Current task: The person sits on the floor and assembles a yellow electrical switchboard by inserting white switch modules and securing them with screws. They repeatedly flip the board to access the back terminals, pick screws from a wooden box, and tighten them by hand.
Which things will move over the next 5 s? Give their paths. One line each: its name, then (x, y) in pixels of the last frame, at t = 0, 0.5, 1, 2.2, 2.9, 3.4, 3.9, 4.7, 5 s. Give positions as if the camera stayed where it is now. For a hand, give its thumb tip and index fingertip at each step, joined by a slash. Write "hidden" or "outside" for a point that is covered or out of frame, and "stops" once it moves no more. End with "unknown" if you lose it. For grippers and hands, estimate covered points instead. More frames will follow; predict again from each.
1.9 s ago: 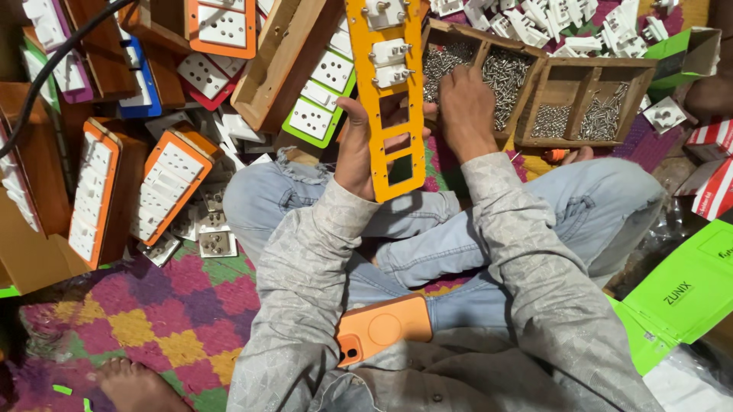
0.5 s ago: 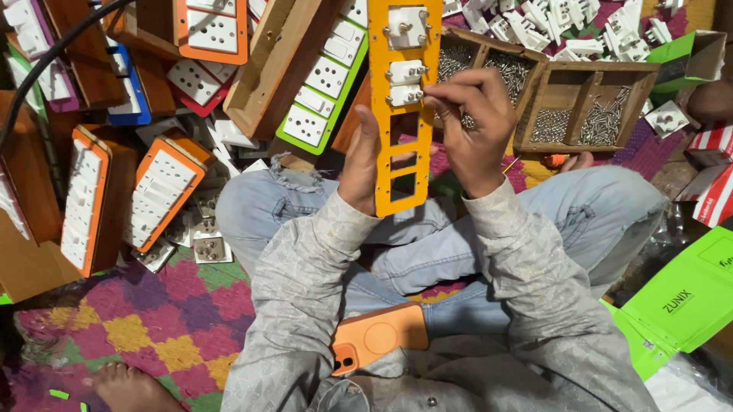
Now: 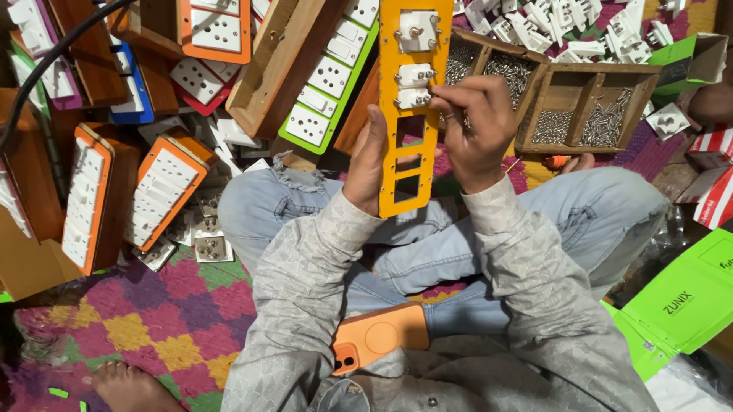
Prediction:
yellow switchboard plate: (409, 104) (398, 95) (395, 85) (443, 6) (436, 78) (419, 30) (422, 82) (429, 105) (419, 99)
white five-pin socket module: hidden hidden hidden hidden hidden hidden hidden (449, 107) (437, 99)
left hand: (369, 109)/(419, 104) (348, 98)/(423, 93) (342, 93)/(413, 84) (383, 10)/(456, 0) (427, 77)/(421, 22) (422, 39)/outside (421, 84)/(407, 38) (443, 125)/(425, 64) (428, 115)/(407, 60)
right hand: (432, 98)/(443, 90) (417, 112)/(429, 78) (419, 113)/(428, 86) (463, 39)/outside outside outside outside (473, 100)/(485, 69) (545, 53)/(554, 42)

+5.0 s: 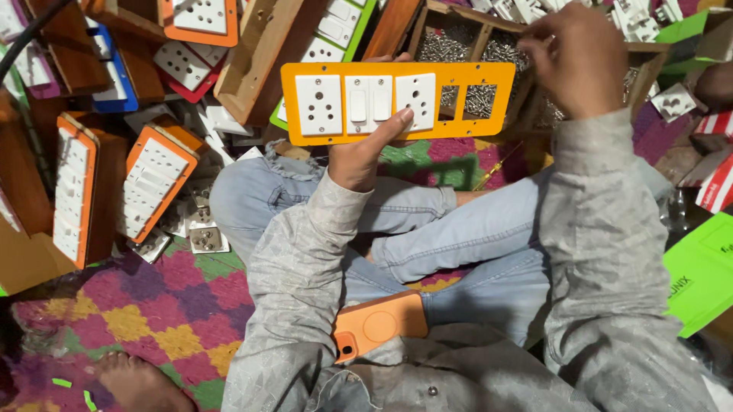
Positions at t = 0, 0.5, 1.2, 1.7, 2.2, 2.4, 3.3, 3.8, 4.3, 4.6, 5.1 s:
yellow switchboard plate: (397, 102) (394, 109) (397, 114) (401, 117) (420, 129) (399, 110) (438, 113) (348, 67) (366, 73) (381, 74) (391, 81)
white five-pin socket module: (415, 102) (413, 110) (414, 117) (417, 115) (431, 127) (416, 111) (449, 114) (344, 47) (363, 52) (380, 56) (392, 64)
small silver screw: hidden hidden (497, 28) (425, 106) (420, 96) (418, 93) (381, 62) (360, 44) (381, 50) (397, 56) (409, 64)
left hand: (407, 117)/(385, 64) (402, 123)/(381, 69) (401, 130)/(385, 77) (412, 130)/(398, 83) (423, 141)/(416, 97) (407, 125)/(390, 76) (422, 160)/(442, 93) (330, 85)/(359, 50) (330, 86)/(375, 59) (348, 88)/(389, 75) (359, 93)/(402, 87)
right hand: (521, 49)/(530, 38) (497, 68)/(510, 70) (514, 34)/(505, 24) (431, 109)/(439, 99) (430, 116)/(455, 87) (439, 87)/(457, 69) (518, 31)/(516, 60) (437, 82)/(433, 66) (429, 75)/(433, 68) (441, 50)/(450, 37) (419, 67)/(421, 52)

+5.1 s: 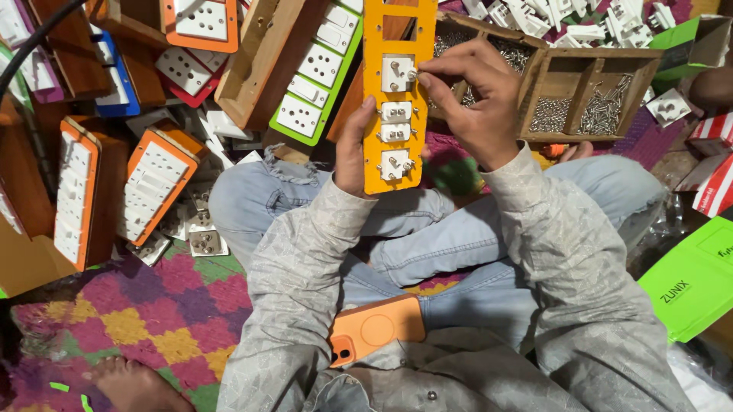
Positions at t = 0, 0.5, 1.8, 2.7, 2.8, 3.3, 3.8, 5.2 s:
yellow switchboard plate: (396, 89) (405, 94) (381, 83) (382, 82) (383, 82) (397, 61) (369, 100) (389, 102)
white five-pin socket module: (397, 73) (409, 77) (382, 66) (382, 64) (383, 64) (395, 43) (370, 90) (392, 105)
small silver screw: (415, 74) (425, 77) (401, 66) (402, 65) (403, 64) hidden hidden hidden
left hand: (365, 101)/(407, 96) (381, 104)/(409, 86) (349, 94)/(389, 76) (348, 93)/(388, 74) (348, 94)/(388, 76) (379, 101)/(358, 56) (370, 88)/(365, 69) (400, 102)/(383, 72)
right hand: (425, 78)/(427, 63) (431, 77)/(441, 69) (412, 99)/(416, 73) (408, 96)/(421, 65) (412, 97)/(425, 65) (426, 79)/(423, 55) (472, 64)/(474, 61) (417, 107)/(427, 96)

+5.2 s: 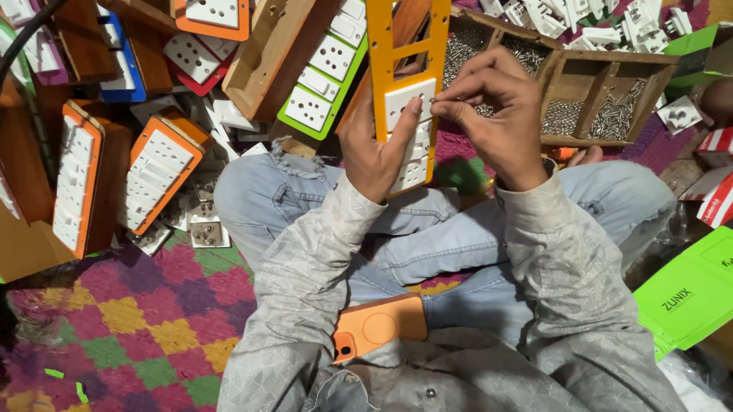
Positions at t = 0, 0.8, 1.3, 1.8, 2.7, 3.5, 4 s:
yellow switchboard plate: (407, 103) (395, 71) (461, 122) (390, 54) (382, 53) (407, 60) (407, 61)
white five-pin socket module: (410, 106) (400, 64) (453, 119) (394, 59) (386, 63) (408, 74) (408, 75)
small silver screw: hidden hidden hidden hidden (365, 69) (389, 75) (389, 76)
small silver screw: (426, 119) hidden hidden hidden (408, 61) (430, 71) (428, 71)
left hand: (418, 104)/(402, 72) (400, 89)/(335, 50) (436, 159)/(462, 100) (390, 89)/(387, 55) (335, 83)/(396, 52) (364, 81)/(408, 73) (364, 80)/(409, 75)
right hand: (434, 108)/(445, 98) (456, 90)/(451, 86) (515, 96)/(509, 86) (562, 24)/(553, 24) (448, 84)/(451, 73) (438, 83)/(441, 67) (434, 82)/(438, 68)

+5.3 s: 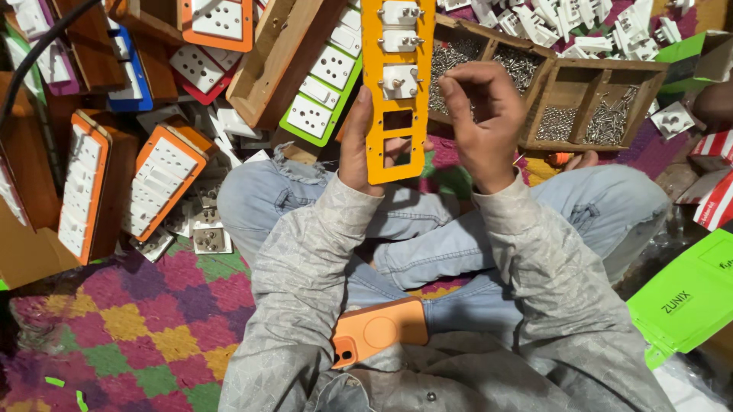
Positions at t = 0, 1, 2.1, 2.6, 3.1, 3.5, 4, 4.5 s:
left hand: (359, 91)/(401, 83) (364, 94)/(410, 90) (362, 96)/(410, 90) (345, 92)/(398, 81) (342, 91)/(396, 76) (342, 93)/(395, 77) (349, 94)/(401, 85) (353, 96)/(405, 88)
right hand: (445, 84)/(452, 78) (431, 90)/(434, 80) (426, 98)/(440, 87) (410, 116)/(421, 92) (411, 117)/(423, 86) (413, 118)/(421, 81) (418, 108)/(426, 86) (421, 106)/(435, 80)

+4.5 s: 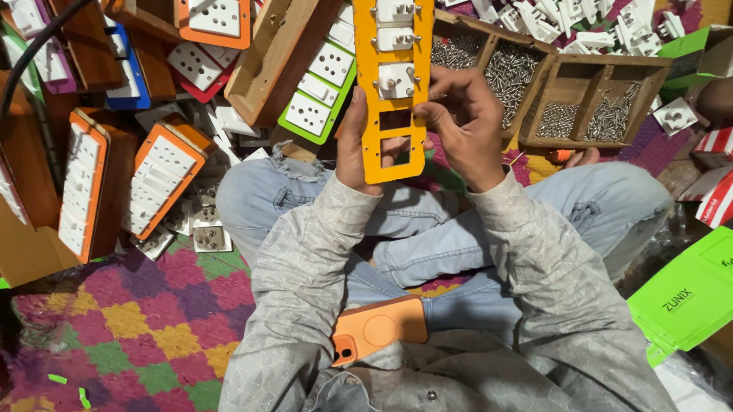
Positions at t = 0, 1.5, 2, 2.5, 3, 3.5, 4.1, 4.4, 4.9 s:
yellow switchboard plate: (394, 69) (388, 79) (378, 106) (388, 111) (381, 104) (396, 106) (379, 103) (360, 94) (370, 100)
white five-pin socket module: (396, 80) (417, 100) (395, 103) (405, 109) (398, 100) (408, 100) (395, 100) (370, 92) (381, 100)
white rocker switch module: hidden hidden hidden hidden hidden (440, 83) (430, 89) (409, 82) (420, 91)
left hand: (351, 93)/(403, 85) (410, 125)/(392, 88) (410, 125)/(416, 112) (420, 132)/(421, 121) (416, 121)/(419, 113) (425, 120)/(429, 106) (416, 125)/(421, 112) (400, 113)/(401, 107) (415, 137)/(414, 118)
right hand: (420, 104)/(433, 77) (457, 106)/(449, 63) unknown

